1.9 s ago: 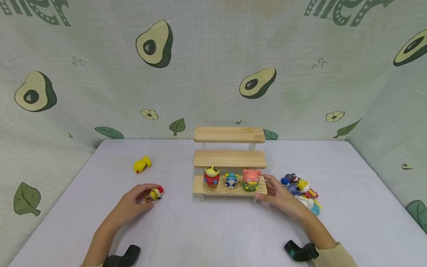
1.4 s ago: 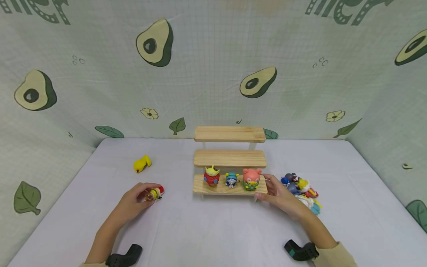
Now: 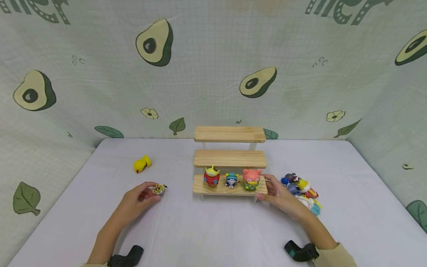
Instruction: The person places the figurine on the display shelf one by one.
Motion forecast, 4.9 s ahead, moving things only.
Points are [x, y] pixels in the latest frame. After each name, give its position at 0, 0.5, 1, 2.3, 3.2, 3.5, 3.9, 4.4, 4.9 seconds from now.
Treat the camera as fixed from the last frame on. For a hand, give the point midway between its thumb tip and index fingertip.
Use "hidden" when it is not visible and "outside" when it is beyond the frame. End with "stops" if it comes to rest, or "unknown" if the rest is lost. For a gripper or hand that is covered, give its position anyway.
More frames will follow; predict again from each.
yellow cowboy-hat SpongeBob figurine: [159, 190] [164, 181] [173, 166] [210, 157] [208, 153] [212, 152] stops
left hand: [158, 194] [162, 188] [172, 173] [206, 154] [208, 157] stops

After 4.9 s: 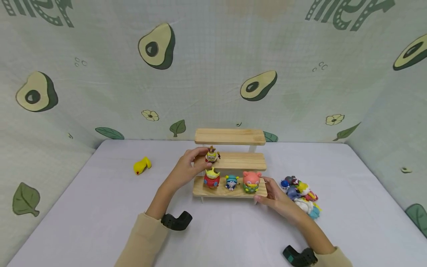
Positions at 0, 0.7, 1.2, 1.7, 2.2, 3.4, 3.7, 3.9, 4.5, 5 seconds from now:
yellow long-haired figurine: [142, 165] [142, 165] [142, 165] [142, 165] [142, 165] [143, 164] [142, 162] [142, 161] [148, 153] [160, 140]
left hand: [211, 158] [184, 157] [158, 160] [137, 164] [137, 163] [139, 166] [138, 164] [137, 163] [144, 152] [156, 138]

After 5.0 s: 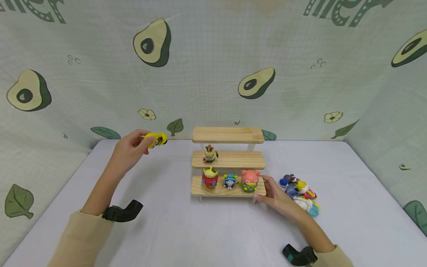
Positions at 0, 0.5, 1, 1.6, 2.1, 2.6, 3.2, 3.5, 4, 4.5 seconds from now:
yellow long-haired figurine: [156, 139] [181, 133] [218, 137] [234, 149] [232, 156] stops
left hand: [152, 137] [181, 130] [220, 133] [237, 145] [233, 153] stops

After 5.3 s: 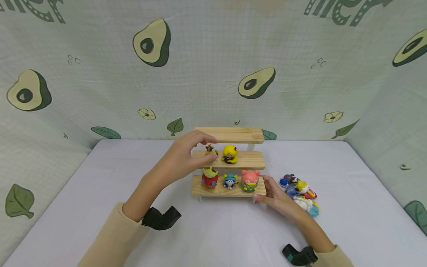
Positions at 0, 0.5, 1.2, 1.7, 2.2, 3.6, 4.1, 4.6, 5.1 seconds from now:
left hand: [218, 152] [194, 166] [196, 184] [200, 185] stops
right hand: [257, 186] [257, 187] [258, 186] [257, 186] [258, 186] [298, 175] [300, 185] [308, 190] [308, 189]

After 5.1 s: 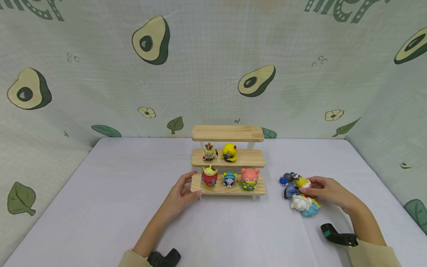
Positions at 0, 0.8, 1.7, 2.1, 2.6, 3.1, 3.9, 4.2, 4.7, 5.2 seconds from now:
pink bear ice-cream figurine: [306, 185] [308, 172] [275, 149] [261, 147] [253, 148] stops
right hand: [308, 188] [310, 171] [276, 150] [262, 148] [253, 147] [252, 147] [251, 152] [251, 152] [252, 151] [265, 145]

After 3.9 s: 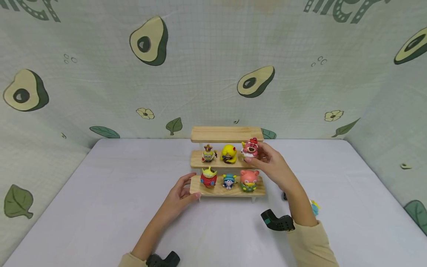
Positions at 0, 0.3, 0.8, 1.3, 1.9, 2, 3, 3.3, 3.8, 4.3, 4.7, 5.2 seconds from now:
white, turquoise and yellow figurine: [315, 208] [315, 208] [315, 208] [315, 208] [315, 208] [315, 208] [303, 208] [302, 211] stops
right hand: [250, 153] [250, 153] [251, 152] [265, 147] [293, 178] [300, 182] [310, 199] [311, 204] [305, 213] stops

